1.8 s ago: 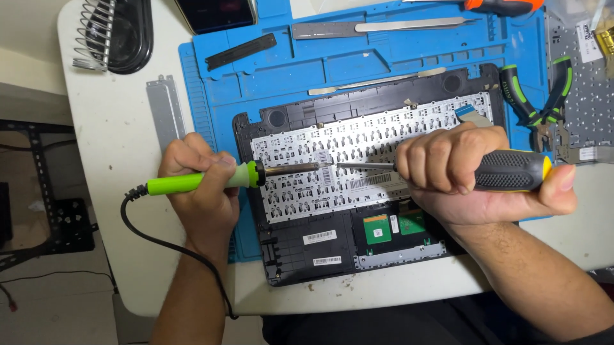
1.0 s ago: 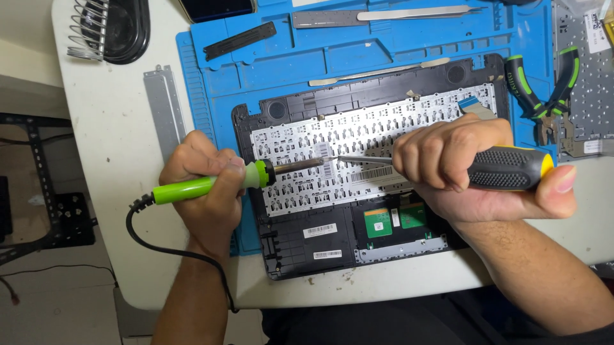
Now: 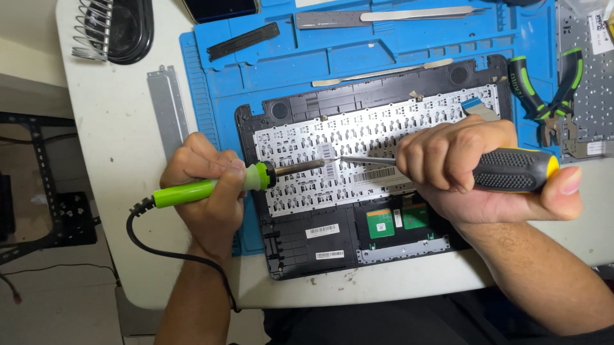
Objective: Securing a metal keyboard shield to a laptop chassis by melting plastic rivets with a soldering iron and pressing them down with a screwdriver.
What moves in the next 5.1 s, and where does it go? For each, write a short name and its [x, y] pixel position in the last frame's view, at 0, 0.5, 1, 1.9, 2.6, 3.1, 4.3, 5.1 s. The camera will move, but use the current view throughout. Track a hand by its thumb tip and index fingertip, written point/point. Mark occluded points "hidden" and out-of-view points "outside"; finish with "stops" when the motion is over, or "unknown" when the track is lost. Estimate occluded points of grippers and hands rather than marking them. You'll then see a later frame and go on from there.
green soldering iron: [251, 177] [164, 169] [125, 169] [131, 169] [208, 185] [232, 194] [236, 198] [235, 200]
black and yellow screwdriver: [484, 169] [372, 161] [307, 30] outside [482, 167] [466, 182] [462, 183] [461, 182]
flat black plastic strip: [244, 41] [244, 41] [244, 41] outside [402, 163] [401, 181] stops
left hand: [234, 161]/[218, 183] [134, 170]/[118, 194] [100, 172]/[95, 196] [104, 171]/[96, 197] [181, 170]/[160, 191] [207, 180]/[185, 195] [212, 182]/[189, 198] [213, 182]/[189, 198]
right hand: [573, 182]/[470, 185] [353, 159]/[329, 148] [281, 39]/[277, 36] [246, 14]/outside [426, 180]/[426, 175] [424, 199]/[423, 184] [420, 198]/[418, 184] [419, 197]/[417, 182]

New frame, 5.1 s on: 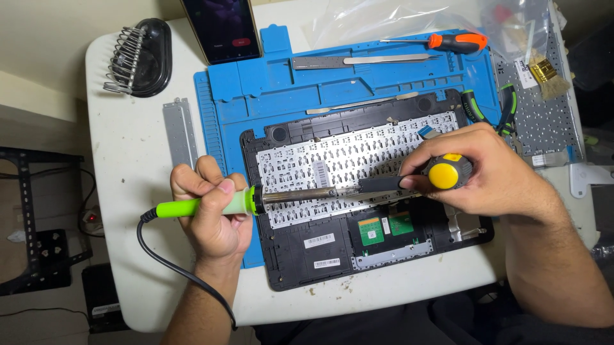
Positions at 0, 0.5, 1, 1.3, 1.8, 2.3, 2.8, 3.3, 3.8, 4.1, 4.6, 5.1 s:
green soldering iron: [246, 201] [247, 200] [247, 201] [248, 201] [248, 201] [248, 201] [248, 198] [250, 200] [250, 200] [248, 198] [216, 182] [216, 176]
black and yellow screwdriver: [436, 176] [436, 176] [436, 176] [435, 175] [434, 175] [435, 176] [438, 177] [438, 176] [436, 179] [434, 178] [411, 107] [400, 77]
flat black plastic strip: [386, 184] [386, 184] [387, 183] [387, 183] [387, 183] [387, 185] [388, 184] [388, 185] [387, 186] [384, 184] [361, 109] [349, 87]
left hand: [227, 185]/[205, 200] [227, 184]/[207, 200] [228, 185]/[208, 199] [229, 184]/[209, 200] [229, 184]/[208, 200] [230, 184]/[208, 200] [228, 184]/[208, 200] [231, 185]/[209, 200] [231, 183]/[212, 200] [228, 183]/[207, 198] [174, 178]/[182, 186] [196, 175]/[187, 180]
right hand: [403, 192]/[401, 179] [406, 192]/[401, 179] [406, 194]/[402, 179] [405, 193]/[402, 179] [405, 194]/[402, 179] [405, 195]/[401, 180] [407, 195]/[404, 180] [409, 196]/[403, 180] [407, 198]/[402, 182] [404, 196]/[399, 179] [398, 120]/[390, 106] [385, 93]/[367, 70]

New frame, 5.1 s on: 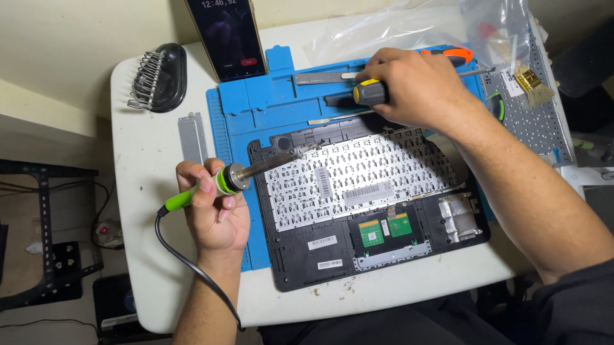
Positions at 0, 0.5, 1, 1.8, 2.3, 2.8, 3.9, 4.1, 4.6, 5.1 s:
green soldering iron: [226, 180] [224, 191] [253, 195] [259, 200] [259, 198] [263, 196] [278, 203] [276, 205] [278, 206] [272, 207]
black and yellow screwdriver: [393, 89] [502, 166] [459, 149] [441, 142] [434, 143] [432, 148] [433, 154] stops
left hand: [209, 179]/[201, 184] [203, 184]/[195, 193] [241, 195]/[226, 198] [249, 188]/[232, 203] [250, 188]/[230, 203] [252, 186]/[231, 200] [263, 195]/[253, 216] [262, 195]/[251, 217] [264, 196]/[260, 216] [254, 198]/[245, 216]
right hand: [380, 103]/[363, 84] [567, 209]/[525, 190] [507, 136]/[447, 168] [484, 126]/[436, 163] [477, 128]/[434, 168] [477, 130]/[433, 171] [477, 143]/[432, 175] [477, 141]/[433, 175] [475, 162]/[435, 179] [482, 147]/[433, 178]

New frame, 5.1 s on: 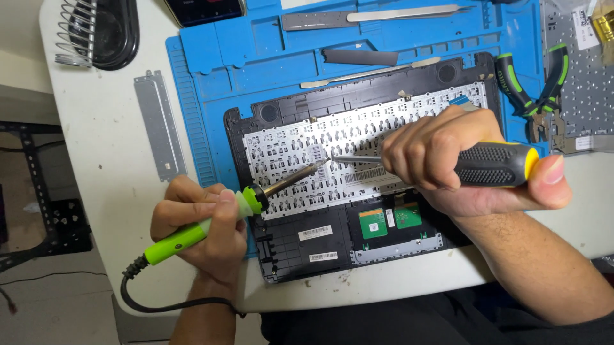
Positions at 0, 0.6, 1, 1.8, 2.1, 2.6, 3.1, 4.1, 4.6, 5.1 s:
green soldering iron: [248, 202] [219, 206] [219, 205] [220, 202] [221, 204] [220, 203] [215, 203] [177, 201] [178, 202] [191, 203]
black and yellow screwdriver: [467, 164] [475, 162] [475, 156] [470, 154] [468, 157] [470, 156] [463, 159] [462, 175] [506, 195] [478, 185]
left hand: [225, 190]/[213, 216] [200, 195]/[178, 214] [199, 195]/[179, 213] [201, 192]/[180, 210] [199, 193]/[178, 211] [199, 193]/[178, 213] [194, 194]/[173, 216] [160, 197]/[142, 222] [159, 199]/[143, 223] [170, 194]/[153, 221]
right hand: [568, 179]/[459, 188] [570, 166]/[460, 188] [564, 157]/[459, 185] [563, 149]/[454, 183] [562, 153]/[454, 187] [566, 153]/[456, 183] [562, 159]/[456, 185] [562, 195]/[451, 190] outside/[484, 204] [568, 201]/[464, 201]

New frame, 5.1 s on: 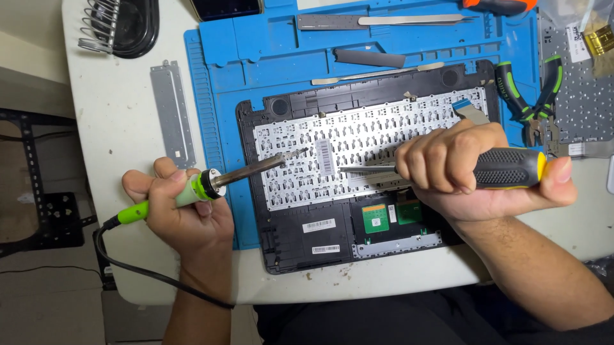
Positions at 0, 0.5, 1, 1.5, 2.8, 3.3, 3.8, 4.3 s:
green soldering iron: [201, 187] [212, 187] [214, 188] [215, 188] [254, 188] [254, 187] [255, 188] [249, 186]
black and yellow screwdriver: [484, 168] [481, 167] [485, 159] [487, 154] [476, 174] [475, 171] stops
left hand: [181, 177]/[163, 203] [193, 178]/[173, 200] [195, 177]/[174, 200] [195, 178]/[174, 200] [236, 175]/[212, 195] [232, 175]/[225, 199] [235, 176]/[218, 202] [233, 176]/[206, 194]
right hand: [569, 174]/[468, 188] [565, 172]/[467, 186] [568, 159]/[472, 176] [567, 155]/[472, 171] [571, 181]/[464, 196] [569, 176]/[462, 194] [565, 172]/[464, 194] [564, 173]/[465, 191]

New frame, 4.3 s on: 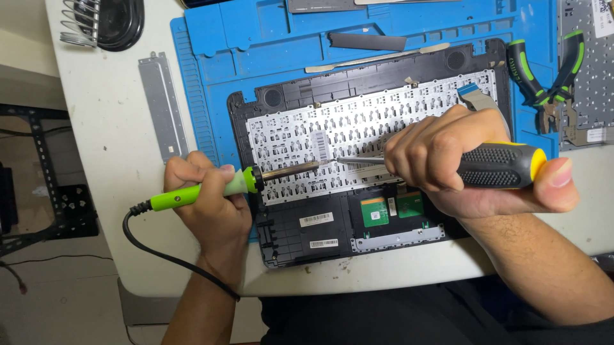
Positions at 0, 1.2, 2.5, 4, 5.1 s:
green soldering iron: [243, 181] [255, 194] [219, 198] stops
black and yellow screwdriver: [469, 165] [471, 163] [483, 161] [481, 161] [480, 175]
left hand: [226, 171]/[199, 191] [239, 183]/[222, 207] [201, 187]/[178, 205] stops
right hand: [568, 178]/[463, 189] [571, 172]/[464, 189] [589, 160]/[466, 194] [585, 160]/[465, 193] [592, 188]/[466, 196]

